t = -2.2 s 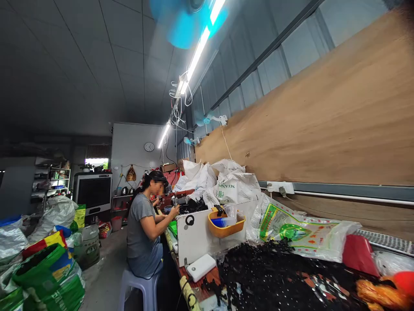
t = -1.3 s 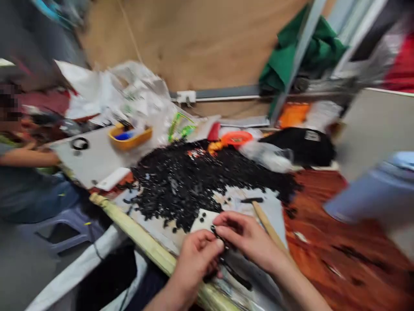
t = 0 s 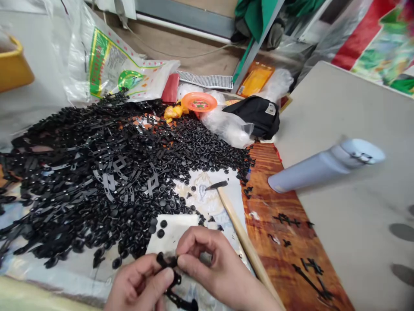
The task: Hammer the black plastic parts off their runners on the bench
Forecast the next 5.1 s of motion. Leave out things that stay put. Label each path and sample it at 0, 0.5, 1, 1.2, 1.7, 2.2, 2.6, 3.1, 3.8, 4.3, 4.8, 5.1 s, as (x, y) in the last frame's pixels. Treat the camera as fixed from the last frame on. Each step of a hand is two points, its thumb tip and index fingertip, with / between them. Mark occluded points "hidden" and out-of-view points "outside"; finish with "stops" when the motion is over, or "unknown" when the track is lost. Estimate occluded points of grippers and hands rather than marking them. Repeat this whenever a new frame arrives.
small wooden-handled hammer: (239, 229) (239, 229) (239, 229) (239, 229) (239, 229) (239, 229) (239, 229) (239, 229) (236, 219) (301, 285) (290, 278) (291, 280)
black plastic linkage with wheels: (172, 278) (167, 278) (173, 277) (173, 278) (173, 281) (175, 288) (176, 285) (168, 283) (167, 268) (176, 273) (180, 271) (178, 270)
small black plastic wheel: hidden (192, 190) (185, 222) stops
small black plastic wheel: hidden hidden hidden hidden (192, 193) (173, 236) stops
right hand: (178, 259)/(180, 265) (199, 193)/(191, 190) (192, 224)/(184, 224) (193, 225)/(184, 221) (195, 197)/(189, 198) (176, 235)/(169, 238) (187, 206)/(182, 205) (188, 218)/(189, 226) (231, 216)/(234, 212) (270, 236)/(254, 237) (251, 221)/(239, 223) (251, 222)/(238, 221)

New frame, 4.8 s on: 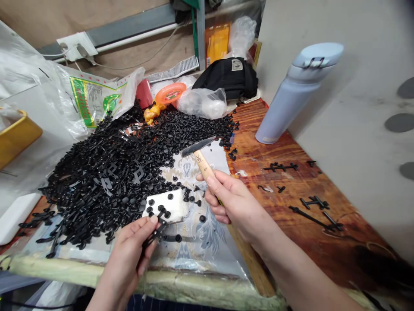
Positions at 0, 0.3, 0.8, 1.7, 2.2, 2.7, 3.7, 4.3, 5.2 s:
small wooden-handled hammer: (223, 204) (223, 205) (222, 206) (196, 230) (208, 229) (204, 233) (242, 204) (242, 204) (241, 194)
black plastic linkage with wheels: (158, 231) (158, 230) (158, 233) (156, 237) (156, 237) (158, 237) (154, 275) (155, 252) (138, 251)
left hand: (161, 215)/(158, 232) (160, 217)/(158, 233) (161, 217)/(159, 236) (162, 218)/(151, 238) (160, 217)/(149, 236) (160, 217)/(148, 234) (165, 251)/(154, 274) (171, 237)/(173, 247) (146, 235)/(147, 248)
right hand: (203, 174)/(198, 180) (203, 174)/(198, 179) (201, 175)/(199, 181) (195, 229)/(175, 206) (196, 227)/(177, 203) (194, 227)/(177, 205) (163, 239)/(156, 240) (161, 228)/(165, 230) (226, 180)/(227, 177)

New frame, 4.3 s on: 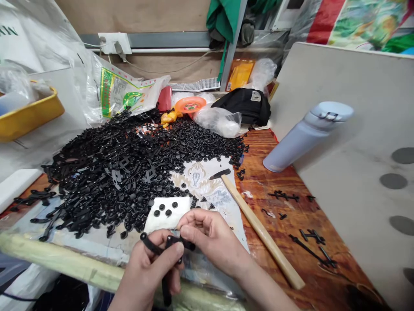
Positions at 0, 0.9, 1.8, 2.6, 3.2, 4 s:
small wooden-handled hammer: (254, 221) (247, 212) (195, 226) (207, 215) (257, 218) (259, 220)
black plastic linkage with wheels: (169, 252) (147, 248) (147, 251) (151, 248) (157, 227) (164, 225)
left hand: (186, 240)/(183, 251) (157, 234)/(154, 248) (159, 237)/(158, 250) (161, 235)/(159, 249) (168, 214)/(161, 229) (175, 214)/(168, 228)
right hand: (179, 229)/(180, 233) (234, 196)/(234, 194) (181, 219)/(176, 219) (182, 205)/(186, 204) (239, 187)/(230, 191) (239, 187)/(236, 198)

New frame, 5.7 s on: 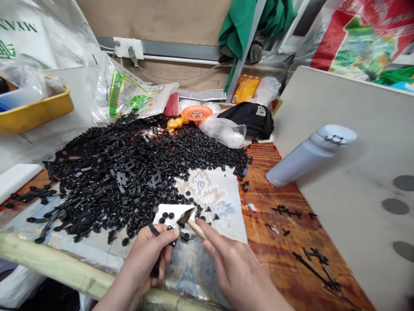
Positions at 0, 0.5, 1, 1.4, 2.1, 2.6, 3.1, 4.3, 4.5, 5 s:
small wooden-handled hammer: (221, 252) (253, 225) (245, 231) (245, 231) (245, 231) (245, 231) (244, 225) (256, 234) stops
black plastic linkage with wheels: (166, 239) (166, 239) (177, 280) (184, 263) (160, 263) (154, 261) (161, 254) (170, 244) stops
small black plastic wheel: (171, 215) (171, 215) (171, 215) (171, 215) (171, 215) (180, 221) stops
left hand: (180, 224)/(169, 252) (182, 227)/(171, 247) (190, 295)/(185, 284) (178, 288)/(180, 259) (164, 246)/(161, 250) (157, 243)/(154, 251) (163, 234)/(160, 241) (174, 228)/(170, 231) stops
right hand: (214, 241)/(199, 216) (238, 208)/(233, 188) (180, 242)/(171, 236) (191, 217)/(192, 223) (179, 217)/(173, 218) (189, 215)/(185, 212) (234, 211)/(234, 210) (237, 203)/(238, 209) stops

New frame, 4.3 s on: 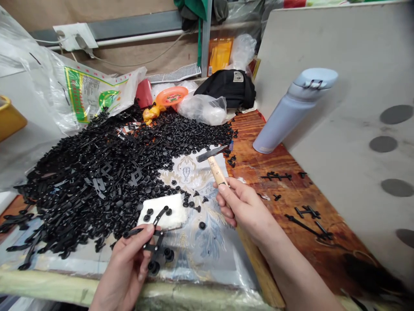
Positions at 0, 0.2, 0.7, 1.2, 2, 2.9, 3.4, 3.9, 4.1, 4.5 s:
small wooden-handled hammer: (237, 211) (237, 211) (237, 211) (239, 210) (239, 210) (213, 234) (211, 235) (214, 229) (213, 229) (237, 197)
left hand: (155, 225)/(156, 227) (157, 226)/(158, 228) (157, 225)/(156, 230) (156, 221)/(152, 230) (157, 226)/(157, 229) (159, 225)/(157, 236) stops
right hand: (214, 184)/(220, 190) (215, 184)/(220, 189) (215, 185)/(218, 189) (219, 184)/(219, 189) (218, 184)/(219, 188) (203, 231)/(185, 207) (203, 229)/(188, 205) (203, 224)/(187, 201) (203, 223)/(187, 199) (223, 189)/(218, 172)

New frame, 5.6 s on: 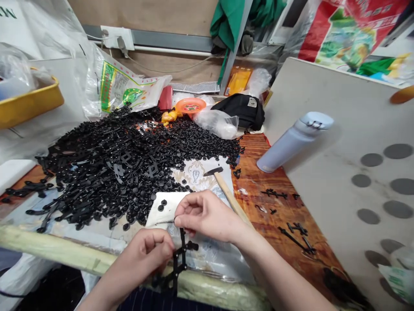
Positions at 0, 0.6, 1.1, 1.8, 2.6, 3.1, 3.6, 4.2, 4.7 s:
small wooden-handled hammer: (235, 206) (235, 206) (235, 206) (238, 204) (249, 209) stops
black plastic linkage with wheels: (179, 257) (161, 236) (138, 232) (157, 223) (159, 222) stops
small black plastic wheel: (164, 202) (164, 202) (163, 200) (175, 205) stops
left hand: (177, 244)/(174, 259) (176, 234)/(175, 230) (150, 223)/(150, 229) (156, 214)/(162, 216) (156, 213)/(166, 216) stops
right hand: (174, 223)/(178, 223) (170, 205)/(182, 208) (169, 202)/(164, 206) (225, 194)/(229, 190) (232, 185)/(228, 193) (229, 184)/(227, 192) stops

